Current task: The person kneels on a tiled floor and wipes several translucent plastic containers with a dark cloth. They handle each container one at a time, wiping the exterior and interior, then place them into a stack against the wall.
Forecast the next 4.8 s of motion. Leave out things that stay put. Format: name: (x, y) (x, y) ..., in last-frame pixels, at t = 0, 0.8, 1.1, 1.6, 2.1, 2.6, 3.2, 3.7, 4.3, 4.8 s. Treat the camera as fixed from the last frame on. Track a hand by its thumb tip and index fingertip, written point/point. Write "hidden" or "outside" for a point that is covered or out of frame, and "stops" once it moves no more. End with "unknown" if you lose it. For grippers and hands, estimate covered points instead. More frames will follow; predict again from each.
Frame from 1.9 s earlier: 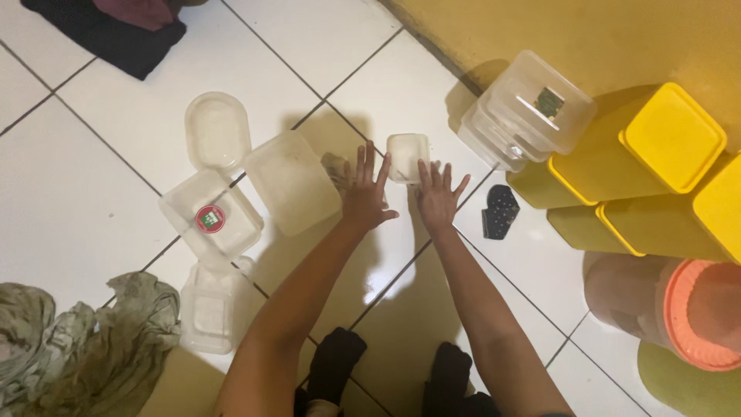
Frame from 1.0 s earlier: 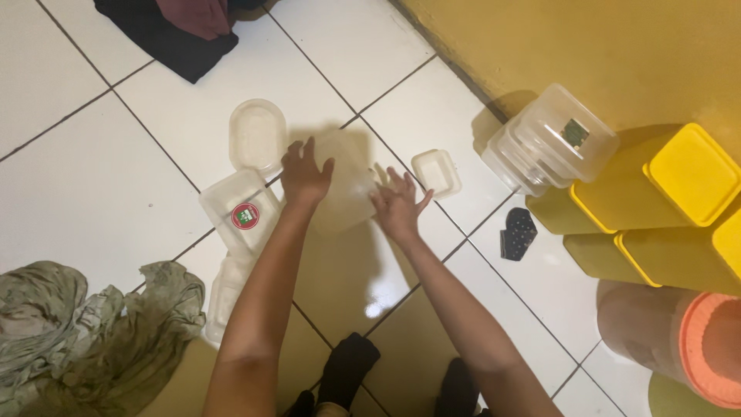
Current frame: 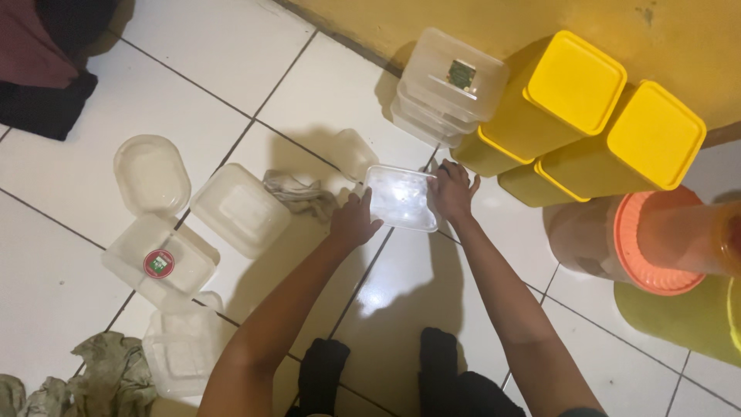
left hand: (380, 224)/(366, 189) (369, 219)/(376, 198) (373, 217)/(377, 201) (373, 217)/(380, 203) (375, 227)/(379, 204) (377, 222)/(378, 204) (377, 216)/(359, 179) (380, 207)/(375, 195) (373, 201)/(368, 188) (371, 200)/(368, 186)
right hand: (430, 181)/(436, 177) (391, 219)/(396, 184) (391, 235)/(388, 197) (392, 237)/(388, 199) (392, 231)/(385, 197) (390, 227)/(385, 196) (392, 218)/(391, 196) (392, 211)/(392, 193) (387, 212)/(390, 192) (394, 203)/(391, 183)

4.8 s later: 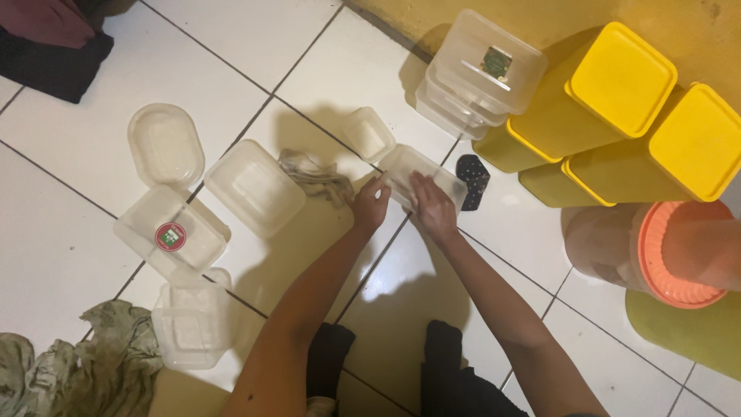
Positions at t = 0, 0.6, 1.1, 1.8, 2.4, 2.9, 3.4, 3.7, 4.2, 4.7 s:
clear rectangular container: (420, 182) (405, 174) (457, 182) stops
clear rectangular lid: (424, 178) (428, 173) (402, 226) stops
translucent rectangular tub: (255, 188) (255, 188) (249, 194) (295, 185) (356, 184) (370, 172) (362, 167) (359, 167) (369, 182) (363, 186)
translucent rectangular lid: (255, 185) (255, 185) (249, 191) (295, 182) (356, 181) (373, 169) (365, 165) (366, 163) (386, 180) (390, 184)
left hand: (387, 188)/(385, 173) (378, 183)/(361, 166) (316, 181)/(298, 153) (279, 177)/(254, 159) (350, 227)/(327, 167) (362, 195)/(342, 149) (373, 196)/(342, 144) (375, 192)/(347, 144) (368, 213)/(351, 154) (365, 217)/(349, 155)
right hand: (412, 194)/(412, 173) (432, 185)/(434, 165) (331, 212)/(330, 176) (343, 189)/(335, 177) (379, 188)/(378, 164) (352, 195)/(356, 159) (356, 194)/(364, 157) (361, 176)/(364, 153) (361, 165)/(375, 118) (377, 159)/(379, 148)

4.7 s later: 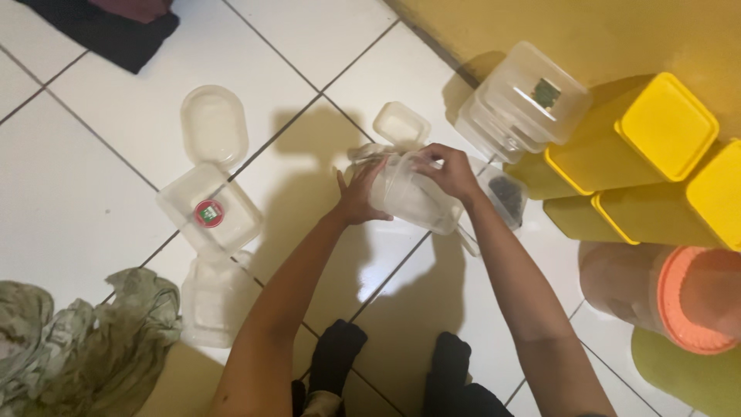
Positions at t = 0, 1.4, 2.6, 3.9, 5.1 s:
dark dotted cloth: (506, 199) (518, 197) (539, 202) (473, 136) (481, 123)
translucent rectangular tub: (394, 191) (406, 200) stops
translucent rectangular lid: (421, 192) (458, 181) (467, 178) (459, 142) (463, 134)
left hand: (391, 222)/(382, 160) (434, 174)/(443, 174) (438, 174)/(445, 174) (425, 135)/(433, 136) (425, 125)/(441, 113)
right hand: (412, 167)/(416, 156) (513, 208)/(522, 194) (535, 214)/(545, 216) (441, 144)/(457, 112) (446, 127)/(470, 93)

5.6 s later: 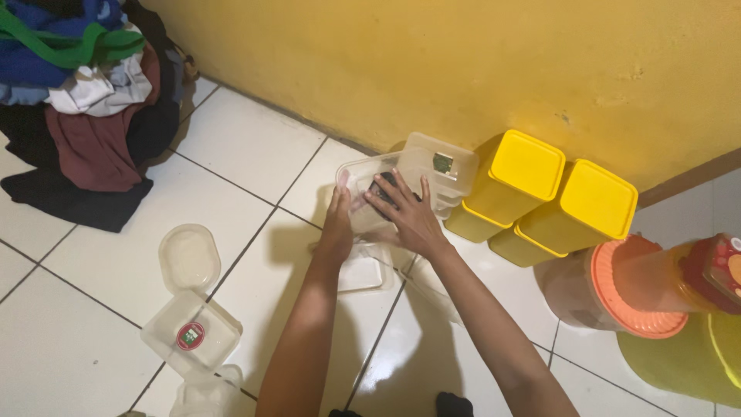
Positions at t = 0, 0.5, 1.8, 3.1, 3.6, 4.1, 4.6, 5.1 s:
dark dotted cloth: (386, 193) (396, 190) (398, 175) (423, 184) (501, 178) (507, 178) (497, 174) (508, 163)
translucent rectangular lid: (380, 191) (365, 191) (386, 192) (423, 175) (511, 170) (525, 172) (523, 168) (526, 152)
left hand: (344, 190)/(348, 174) (370, 209)/(375, 182) (364, 204)/(369, 183) (377, 177)/(391, 168) (448, 178)/(440, 160) (474, 192)/(461, 173) (468, 184)/(461, 168) (485, 198)/(458, 159)
right hand: (386, 227)/(371, 192) (405, 205)/(380, 185) (374, 209)/(376, 172) (404, 231)/(408, 179) (492, 195)/(487, 173) (492, 194)/(499, 166) (493, 196)/(488, 165) (513, 174)/(508, 149)

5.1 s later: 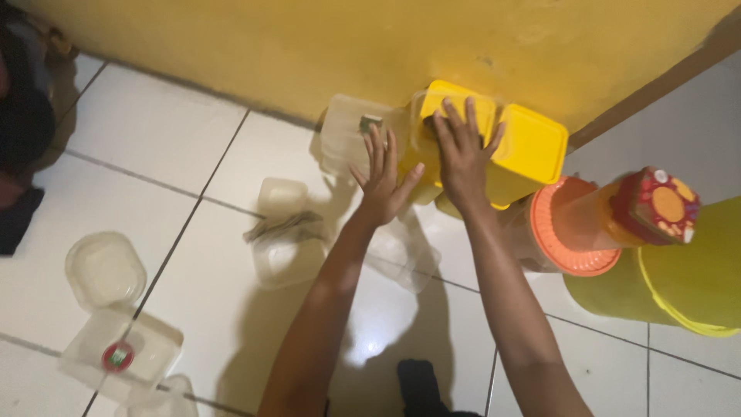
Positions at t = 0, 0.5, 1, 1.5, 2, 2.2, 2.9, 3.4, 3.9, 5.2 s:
dark dotted cloth: (440, 127) (326, 184) (305, 205) (302, 175) (297, 161) (291, 191) (314, 171) (301, 190) (299, 221) (297, 227)
translucent rectangular tub: (292, 255) (292, 255) (297, 243) (277, 214) (283, 203) (276, 184) (283, 198) (277, 205) (293, 231) (278, 240)
left hand: (421, 169)/(389, 129) (333, 220)/(291, 174) (315, 275)/(309, 241) (283, 226)/(288, 226) (281, 200)/(291, 197) (273, 194)/(278, 178) (282, 201)/(298, 205) (295, 211)/(302, 200) (282, 217)/(283, 211) (312, 246)/(276, 201)
right hand: (447, 139)/(437, 112) (341, 186)/(314, 164) (316, 203)/(298, 185) (322, 174)/(315, 155) (292, 189)/(282, 161) (283, 224)/(275, 192) (306, 172)/(312, 147) (297, 196)/(290, 172) (297, 229)/(292, 202) (294, 243)/(296, 210)

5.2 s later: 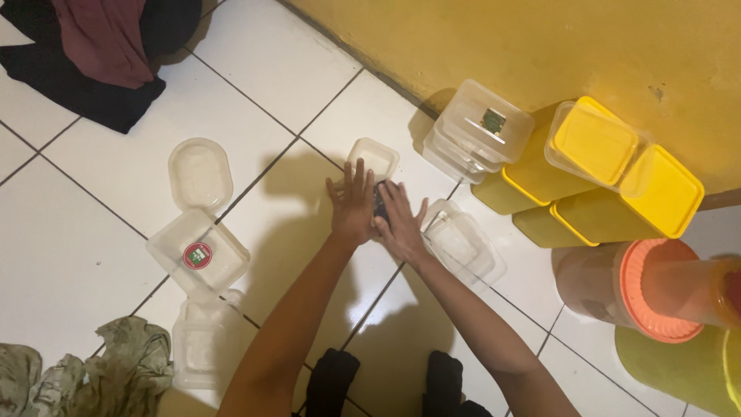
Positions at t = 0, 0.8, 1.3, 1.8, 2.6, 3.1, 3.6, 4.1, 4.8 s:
dark dotted cloth: (381, 202) (379, 202) (398, 207) (391, 209) (393, 196) (407, 188) (418, 168) (426, 164) (440, 165)
translucent rectangular tub: (370, 208) (377, 203) (366, 208) (373, 205) (384, 196) (381, 183) (383, 163) (391, 147) (399, 155)
left hand: (381, 224)/(367, 171) (381, 227)/(359, 177) (362, 234)/(331, 192) (375, 234)/(367, 183) (390, 216)/(365, 169) (390, 215)/(361, 172) (393, 191)/(355, 156) (396, 169)/(356, 149) (382, 161)/(347, 141)
right hand: (375, 216)/(383, 185) (376, 212)/(379, 185) (389, 210)/(398, 186) (381, 218)/(387, 192) (385, 209)/(387, 183) (414, 180)/(415, 164) (411, 177)/(422, 152) (403, 188)/(415, 161) (434, 169)/(438, 144)

